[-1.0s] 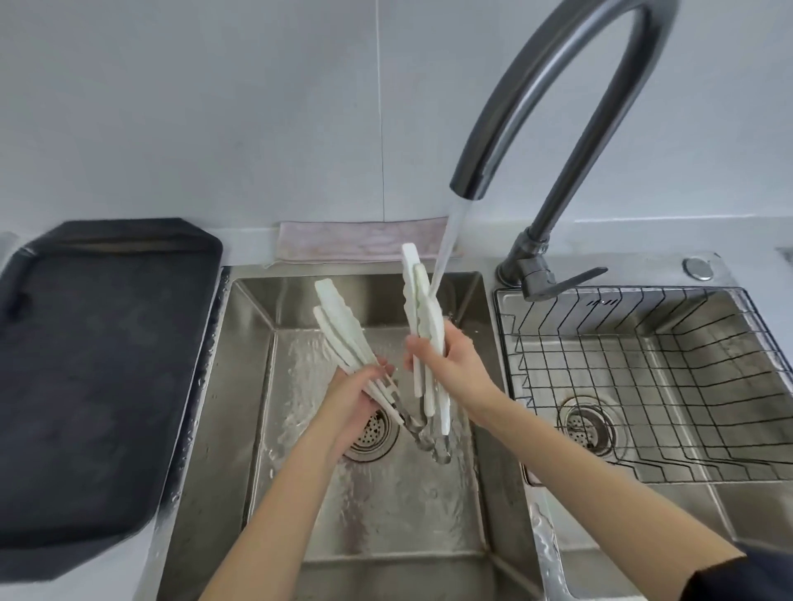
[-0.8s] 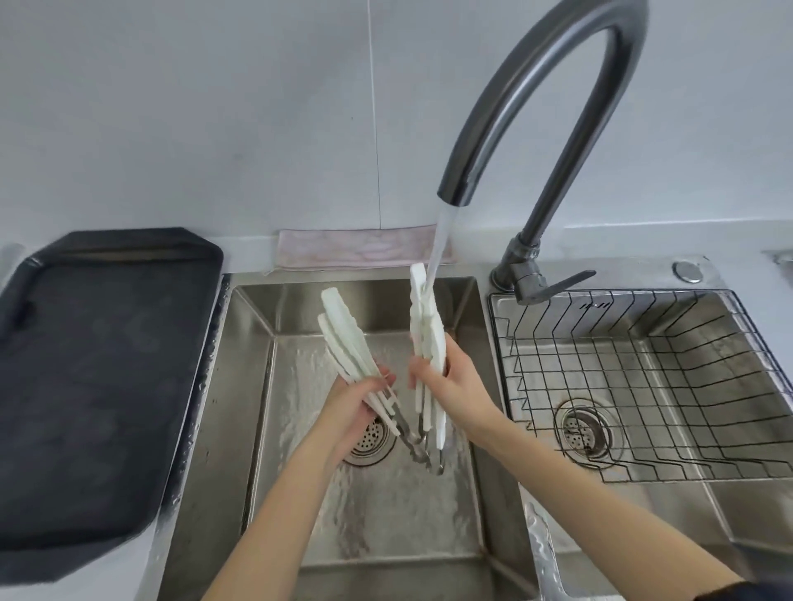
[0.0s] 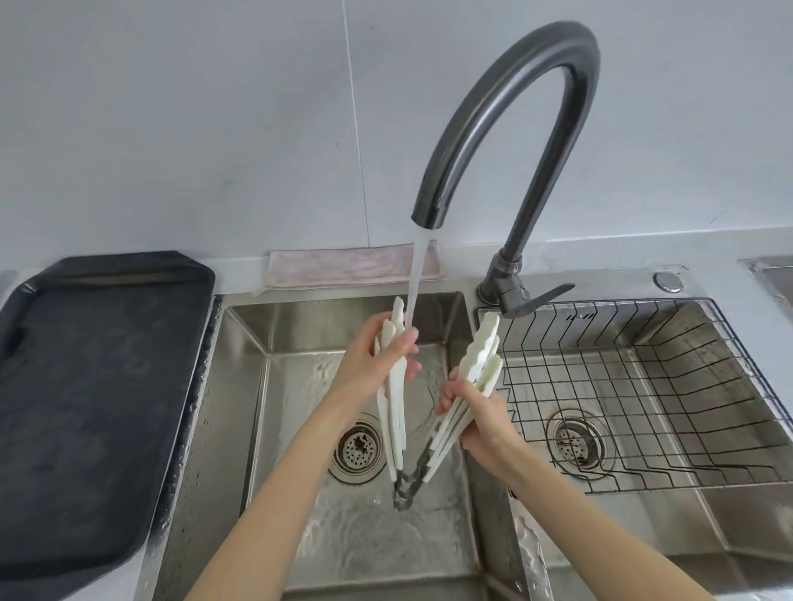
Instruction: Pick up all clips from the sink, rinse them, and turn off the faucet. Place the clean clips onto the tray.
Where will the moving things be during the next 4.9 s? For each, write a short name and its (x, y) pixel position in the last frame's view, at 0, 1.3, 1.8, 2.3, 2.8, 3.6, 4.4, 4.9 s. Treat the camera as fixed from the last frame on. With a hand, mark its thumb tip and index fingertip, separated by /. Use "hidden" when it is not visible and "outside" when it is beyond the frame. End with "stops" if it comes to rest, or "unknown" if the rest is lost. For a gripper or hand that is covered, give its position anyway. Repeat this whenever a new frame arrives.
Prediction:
bunch of white tongs (clips): (428, 394) (404, 368) (390, 368) (392, 372) (395, 377) (399, 389) (253, 372) (124, 358)
left hand: (420, 333)/(415, 326) (384, 350)/(376, 340) (363, 348)/(356, 338) (370, 354)/(361, 343) (378, 361)/(368, 345) (377, 398)/(372, 372) (220, 358)/(224, 340) (93, 335)/(90, 324)
right hand: (443, 386)/(453, 380) (423, 332)/(422, 333) (549, 299)/(557, 290) (548, 273)/(547, 272) (407, 367)/(412, 356) (411, 387)/(410, 376) (276, 343)/(275, 340) (144, 326)/(147, 333)

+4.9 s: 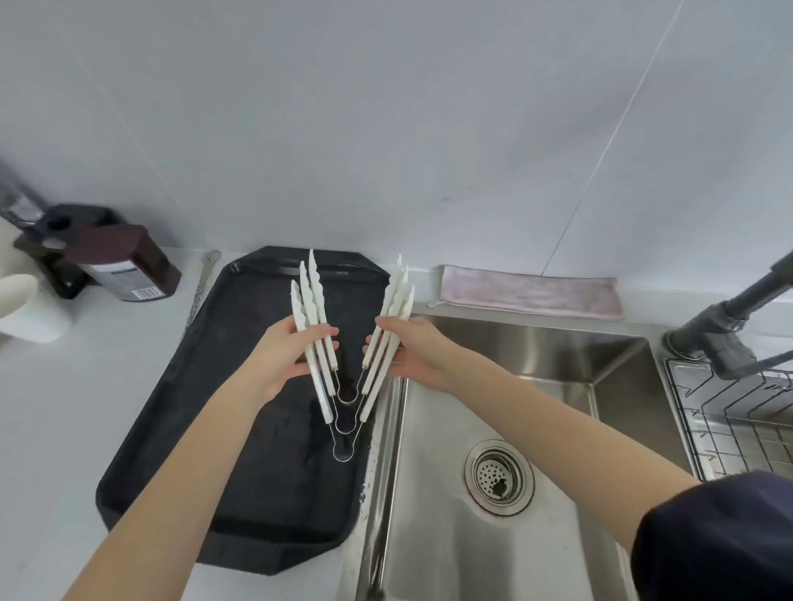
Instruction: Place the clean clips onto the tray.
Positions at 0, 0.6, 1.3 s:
bunch of white tongs (clips): (349, 349) (331, 357) (328, 355)
left hand: (328, 324)/(327, 314) (314, 331)/(312, 332) (309, 350)/(280, 319)
right hand: (372, 324)/(367, 330) (345, 334)/(348, 336) (364, 336)/(374, 319)

